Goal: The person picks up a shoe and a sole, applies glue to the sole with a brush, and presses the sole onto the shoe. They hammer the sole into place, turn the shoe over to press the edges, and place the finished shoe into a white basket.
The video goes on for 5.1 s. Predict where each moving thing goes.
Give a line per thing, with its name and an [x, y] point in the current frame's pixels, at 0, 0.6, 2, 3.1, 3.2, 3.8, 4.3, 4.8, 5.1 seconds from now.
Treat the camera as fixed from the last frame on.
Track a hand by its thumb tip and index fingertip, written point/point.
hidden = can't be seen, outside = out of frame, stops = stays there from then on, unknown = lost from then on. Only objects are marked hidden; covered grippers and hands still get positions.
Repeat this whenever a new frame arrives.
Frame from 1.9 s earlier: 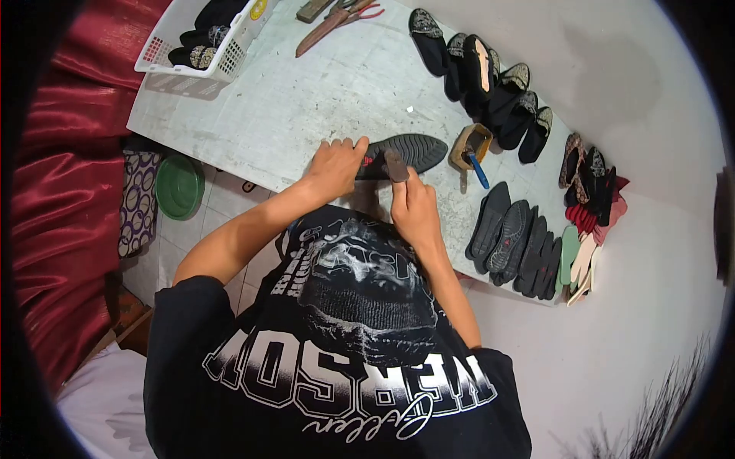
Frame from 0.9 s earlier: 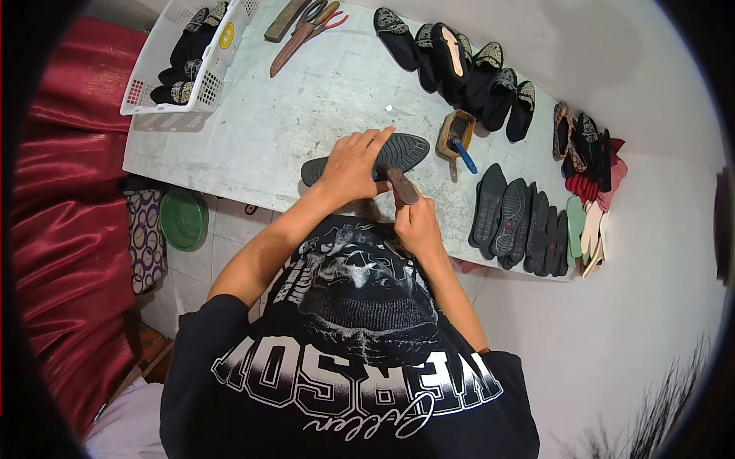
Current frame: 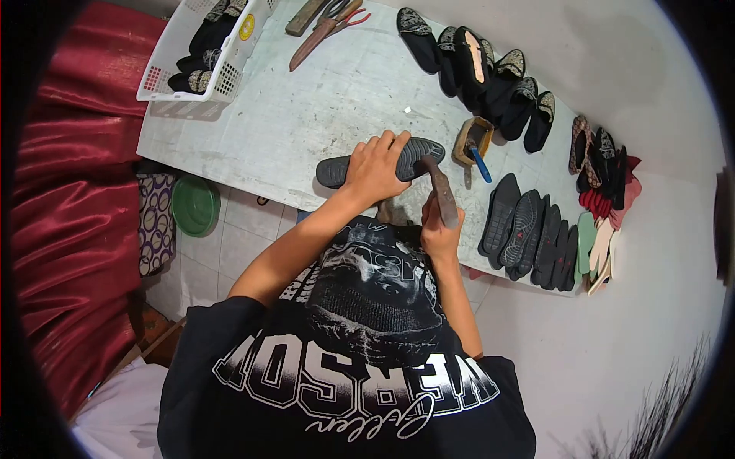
black loafer with gold embellishment and ribbed sole: [380, 163] [379, 163] [383, 164] [409, 156] [414, 154] [424, 153] stops
cobbler's hammer with wooden handle: [442, 194] [453, 170] [438, 174] [415, 179] [411, 175] [410, 169] [399, 182] [389, 175] [378, 184]
left hand: [409, 179]/[405, 135] [407, 177]/[407, 133] [350, 197]/[349, 158] [371, 181]/[367, 146] [376, 179]/[372, 144] [386, 178]/[381, 142] [390, 179]/[385, 145] stops
right hand: [428, 206]/[427, 196] [441, 181]/[434, 181] [431, 188]/[421, 181] [413, 190]/[407, 190] [410, 189]/[405, 189] [407, 181]/[399, 180] [393, 186]/[391, 192] [388, 190]/[387, 193] [381, 193]/[378, 188]

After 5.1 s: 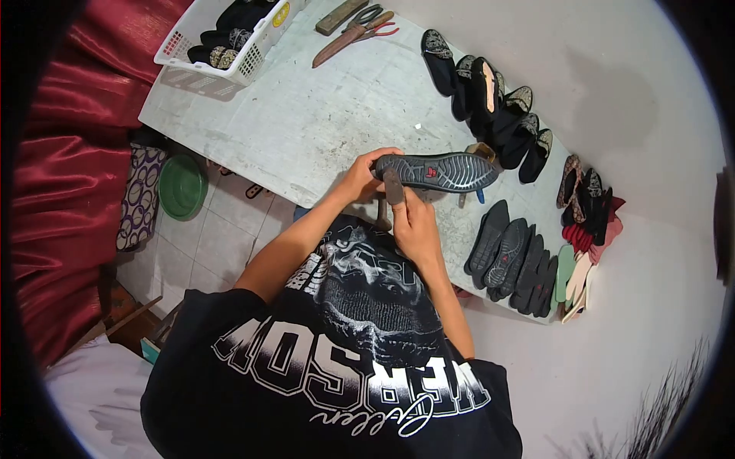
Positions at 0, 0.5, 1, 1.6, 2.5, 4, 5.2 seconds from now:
cobbler's hammer with wooden handle: [394, 189] [389, 179] [412, 175] [395, 175] [404, 195] [402, 187] [410, 185]
right hand: [397, 198]/[393, 193] [391, 190]/[392, 196] [408, 189]/[402, 184] [394, 185]/[391, 187] [403, 206]/[394, 192] [401, 192]/[399, 195] [414, 194]/[411, 196]

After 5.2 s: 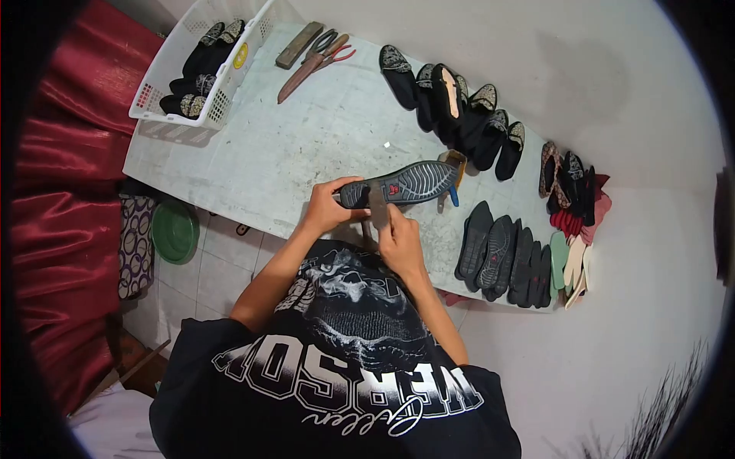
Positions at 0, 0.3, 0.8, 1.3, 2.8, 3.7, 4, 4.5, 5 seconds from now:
black loafer with gold embellishment and ribbed sole: [397, 186] [388, 188] [399, 185] [400, 186] [398, 185] [376, 191] [372, 195] stops
cobbler's hammer with wooden handle: [379, 208] [381, 206] [384, 198] [385, 217] [391, 203] [376, 199] [390, 195] [406, 195] [428, 193]
left hand: [368, 212]/[360, 181] [355, 215]/[349, 184] [374, 206]/[376, 175] [375, 209]/[376, 176] [375, 211]/[373, 177] [352, 221]/[355, 184] [352, 225]/[350, 186] stops
right hand: [384, 216]/[382, 218] [383, 213]/[377, 212] [385, 209]/[381, 213] [388, 225]/[389, 227] [391, 209]/[389, 213] [382, 208]/[383, 211] [393, 207]/[391, 208] [409, 210]/[404, 209] [425, 210]/[417, 208]

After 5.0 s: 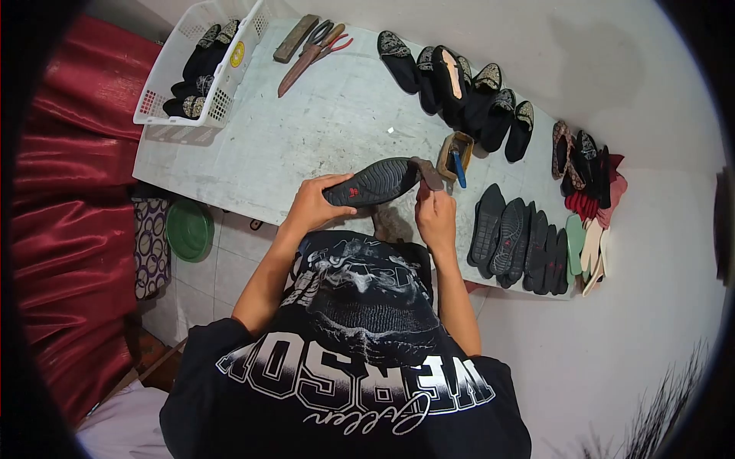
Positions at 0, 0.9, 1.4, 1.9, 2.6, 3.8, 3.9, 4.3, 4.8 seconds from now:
black loafer with gold embellishment and ribbed sole: [372, 184] [375, 180] [385, 172] [389, 171] [388, 174] [387, 176] [385, 174] [394, 174] [409, 171]
cobbler's hammer with wooden handle: [430, 176] [434, 197] [420, 205] [393, 205] [432, 196] [399, 197] [386, 196] [383, 200] [386, 191]
left hand: [353, 214]/[351, 175] [358, 212]/[354, 174] [367, 203]/[362, 167] [369, 202]/[367, 164] [367, 203]/[366, 166] [366, 205]/[365, 167] [366, 204]/[365, 168] [371, 200]/[370, 165] [382, 194]/[386, 162]
right hand: [427, 193]/[420, 192] [427, 207]/[416, 209] [415, 214]/[408, 216] [398, 216]/[393, 215] [420, 204]/[414, 202] [394, 204]/[394, 207] [388, 203]/[390, 207] [384, 204]/[382, 209] [388, 201]/[386, 205]

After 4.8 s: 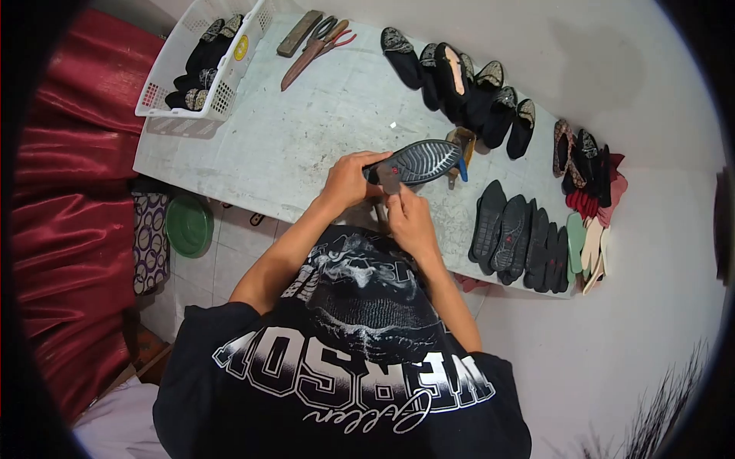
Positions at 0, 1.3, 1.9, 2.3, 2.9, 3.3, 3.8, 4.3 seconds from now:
black loafer with gold embellishment and ribbed sole: [412, 164] [379, 173] [380, 174] [376, 177] stops
cobbler's hammer with wooden handle: [389, 181] [400, 179] [414, 189] [444, 213] [435, 215] [435, 210] [432, 220] [432, 220]
left hand: [384, 187]/[389, 154] [360, 202]/[358, 163] [363, 202]/[361, 166] [414, 246]/[426, 226] [437, 240]/[442, 220] [402, 237]/[408, 229] [307, 195]/[303, 187] [305, 191]/[313, 187]
right hand: [391, 192]/[389, 196] [401, 186]/[398, 191] [416, 197]/[417, 205] [436, 226]/[440, 226] [427, 229]/[435, 218] [433, 205]/[445, 193] [421, 162]/[432, 153] [423, 164]/[428, 156]

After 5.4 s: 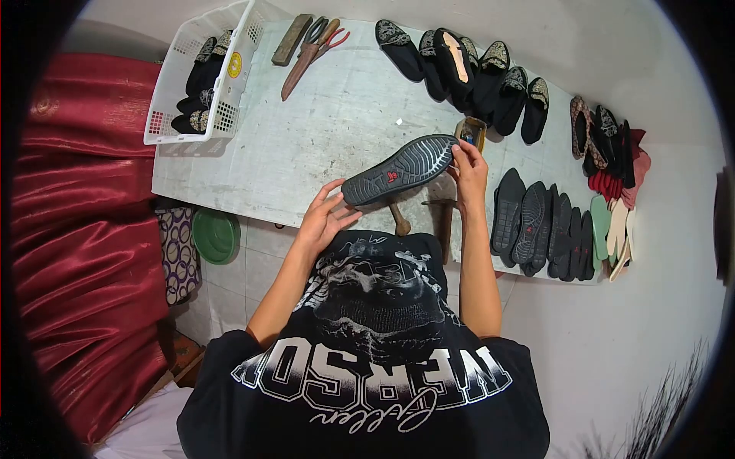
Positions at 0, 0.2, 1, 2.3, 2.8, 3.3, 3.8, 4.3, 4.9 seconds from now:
black loafer with gold embellishment and ribbed sole: [400, 171] [403, 169] [440, 168] [385, 221] [342, 258] [191, 171] [189, 98] [211, 64] [231, 58]
left hand: [341, 194]/[343, 183] [342, 193]/[345, 181] [372, 190]/[376, 172] [278, 256]/[274, 253] [247, 319]/[238, 318] [131, 247]/[101, 206] [169, 51]/[172, 62] [217, 20]/[220, 31] [239, 18]/[238, 29]
right hand: [456, 146]/[453, 141] [458, 142]/[455, 138] [500, 147]/[496, 141] [488, 183]/[498, 169] [447, 153]/[450, 138] [267, 102]/[263, 87] [193, 145]/[205, 128] [188, 103]/[201, 92] [196, 92]/[224, 79]

